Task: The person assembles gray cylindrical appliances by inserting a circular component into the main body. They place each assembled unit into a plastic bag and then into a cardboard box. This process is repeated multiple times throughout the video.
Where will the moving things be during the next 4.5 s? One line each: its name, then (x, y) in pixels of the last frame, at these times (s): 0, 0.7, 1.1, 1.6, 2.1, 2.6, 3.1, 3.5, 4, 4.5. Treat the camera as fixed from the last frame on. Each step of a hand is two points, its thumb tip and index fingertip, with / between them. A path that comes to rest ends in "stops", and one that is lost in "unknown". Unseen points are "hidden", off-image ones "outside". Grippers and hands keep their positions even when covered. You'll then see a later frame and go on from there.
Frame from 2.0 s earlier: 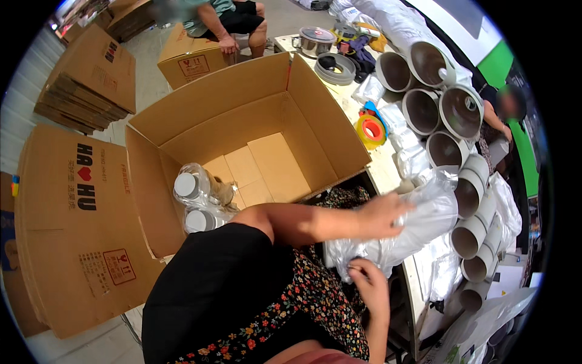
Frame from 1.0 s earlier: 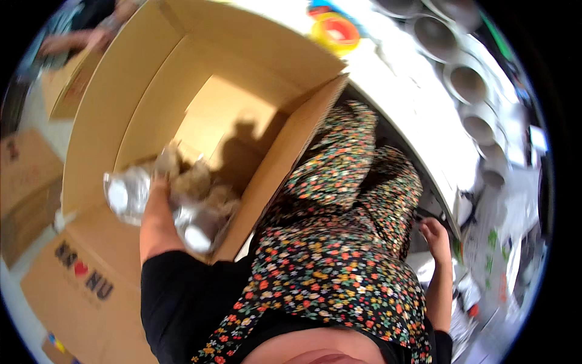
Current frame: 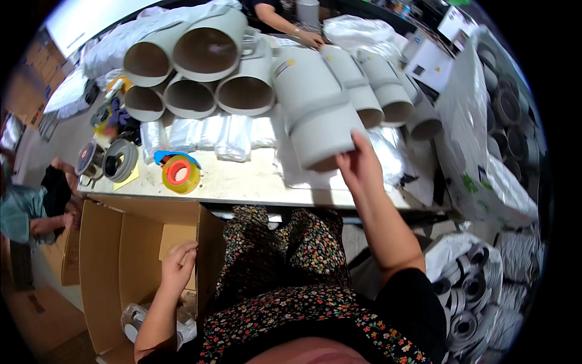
gray thermos body with handles: (314, 105) (317, 231) (315, 225) (297, 219) (301, 219) stops
large white woven sack of gray cups: (491, 136) (491, 136) (491, 136) (520, 187) (484, 222) stops
stack of gray cup caps: hidden hidden hidden hidden hidden (514, 153) (276, 286) (284, 297) (275, 296) (263, 290)
gray cup cap: hidden hidden hidden hidden hidden hidden hidden hidden (378, 250) (508, 119)
left hand: (193, 253)/(194, 246) (287, 225)/(287, 218) (288, 223)/(284, 221) (262, 228)/(262, 226) (268, 226)/(268, 223) (255, 224)/(247, 204) (274, 287)/(284, 254) (277, 302)/(284, 271) (274, 297)/(283, 269) (264, 286)/(270, 261)
right hand: (353, 133)/(345, 127) (435, 276)/(437, 272) (501, 187)/(505, 182) (450, 191)/(451, 193) (502, 167)/(502, 167) (535, 197)/(538, 186) (324, 262)/(320, 248) (328, 309)/(322, 304) (387, 266)/(393, 259) (301, 308)/(297, 296)

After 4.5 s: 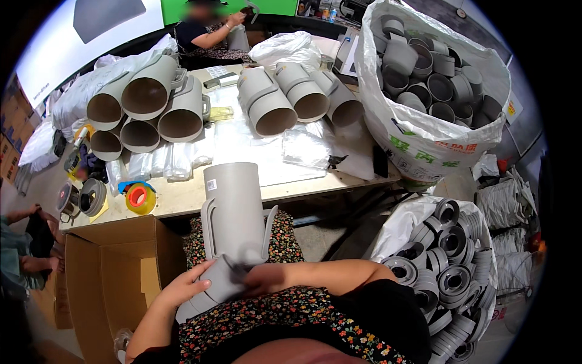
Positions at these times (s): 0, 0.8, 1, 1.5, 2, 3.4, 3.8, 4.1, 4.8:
stack of gray cup caps: (211, 288) (195, 302) (197, 305) (205, 295) (207, 302) (209, 295) (208, 291) (209, 293) (213, 293)
left hand: (210, 282)/(213, 261) (193, 274)/(197, 263) (197, 299)/(196, 278) (208, 296)/(202, 271) (215, 302)/(203, 277) (214, 295)/(204, 270) (212, 292)/(203, 267) (212, 292)/(205, 268) (218, 290)/(211, 270)
right hand: (251, 298)/(248, 290) (218, 307)/(228, 305) (225, 308)/(231, 308) (241, 301)/(240, 298) (239, 305)/(238, 307) (239, 298)/(237, 299) stops

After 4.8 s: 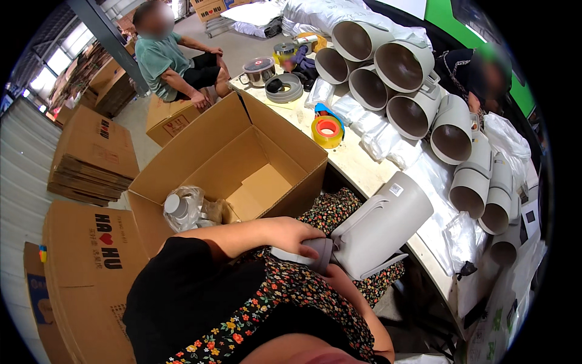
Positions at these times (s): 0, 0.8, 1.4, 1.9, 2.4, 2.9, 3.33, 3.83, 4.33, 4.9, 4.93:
left hand: (313, 258)/(324, 239) (311, 255)/(323, 237) (315, 253)/(323, 236) (313, 253)/(321, 237) (310, 250)/(322, 235) (311, 250)/(319, 236) (314, 252)/(321, 238) (314, 250)/(323, 240) (314, 256)/(324, 242) (298, 262)/(312, 241) (298, 262)/(312, 242)
right hand: (309, 276)/(306, 274) (312, 274)/(310, 274) (311, 273)/(310, 275) (310, 269)/(308, 271) (306, 265)/(307, 266) (306, 262)/(306, 267) (309, 264)/(308, 267) (309, 261)/(305, 265) (316, 270)/(311, 267) (295, 273)/(295, 271) (295, 274)/(294, 270)

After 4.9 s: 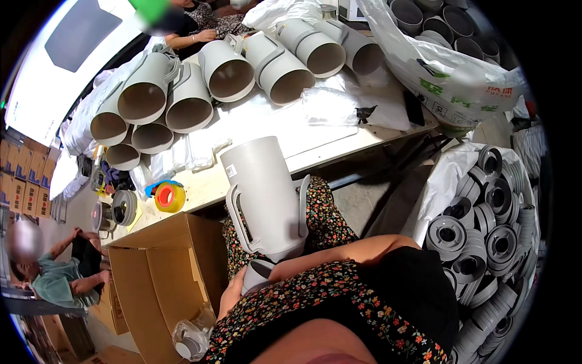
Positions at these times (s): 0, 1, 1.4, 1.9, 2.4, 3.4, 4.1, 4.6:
stack of gray cup caps: (257, 277) (246, 275) (245, 278) (238, 285) (230, 290) (238, 288) stops
gray cup cap: hidden hidden hidden (249, 274) (224, 249) hidden hidden hidden
left hand: (255, 287)/(245, 266) (252, 294)/(229, 262) (254, 297)/(230, 270) (235, 300)/(216, 279) (237, 296)/(219, 277) (246, 295)/(226, 275) (245, 295)/(225, 274) (242, 295)/(222, 272)
right hand: (278, 285)/(275, 285) (260, 283)/(268, 280) (261, 286)/(268, 285) (268, 284)/(268, 282) (258, 263)/(248, 256) (267, 264)/(256, 263) (260, 257)/(252, 256) (244, 153)/(243, 148)

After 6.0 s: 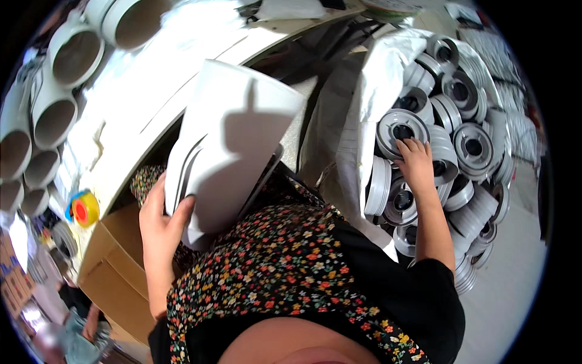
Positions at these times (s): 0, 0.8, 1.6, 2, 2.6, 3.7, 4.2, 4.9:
gray thermos body with handles: (229, 150) (232, 143) (218, 158) (200, 166) (195, 160) (197, 123) (240, 164) (233, 164)
stack of gray cup caps: hidden hidden (176, 268) (178, 282) hidden hidden hidden hidden
round gray base ring: (402, 134) (272, 63) (255, 74) (205, 69) (187, 66) (184, 36) (296, 98) (284, 93)
clear plastic bag: hidden hidden hidden hidden hidden hidden (179, 55) (161, 104)
left hand: (188, 200)/(170, 177) (213, 232)/(195, 199) (173, 222)/(163, 201) (166, 239)/(158, 229) (189, 233)/(172, 217) (199, 194)/(156, 161) (165, 206)/(172, 144) (159, 124)/(155, 117)
right hand: (398, 162)/(400, 140) (280, 90)/(272, 56) (268, 107)/(250, 70) (246, 97)/(214, 69) (156, 77)/(174, 62) (182, 52)/(185, 34) (180, 13)/(180, 20) (153, 85)/(154, 92)

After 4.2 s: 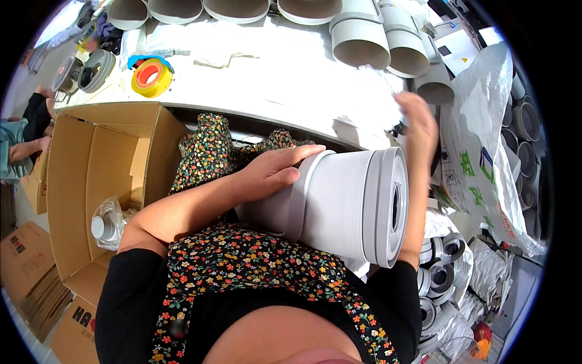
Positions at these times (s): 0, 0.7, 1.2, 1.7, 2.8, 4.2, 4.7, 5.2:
gray thermos body with handles: (320, 200) (316, 195) (316, 195) (273, 110) (174, 224) (155, 223) hidden hidden
round gray base ring: (389, 207) (385, 198) (385, 198) (294, 34) hidden hidden hidden hidden
clear plastic bag: (373, 114) (324, 112) (339, 153) (275, 102) (174, 221) (155, 223) hidden hidden
gray thermos body with handles: (359, 36) (359, 36) (359, 36) (359, 36) (359, 36) (359, 36) (373, 27) (331, 176)
left hand: (299, 178)/(321, 148) (318, 122)/(310, 110) (275, 121)/(277, 121) (266, 181)/(257, 134) (202, 201)/(201, 199) (143, 167)/(141, 155) (172, 165)/(176, 150) (244, 149)/(243, 105)
right hand: (405, 106)/(398, 104) (342, 102)/(333, 102) (352, 250)/(350, 243) (264, 205)/(265, 203) (326, 199)/(325, 193) (310, 143)/(312, 137) (390, 49)/(383, 45) (368, 157)/(367, 157)

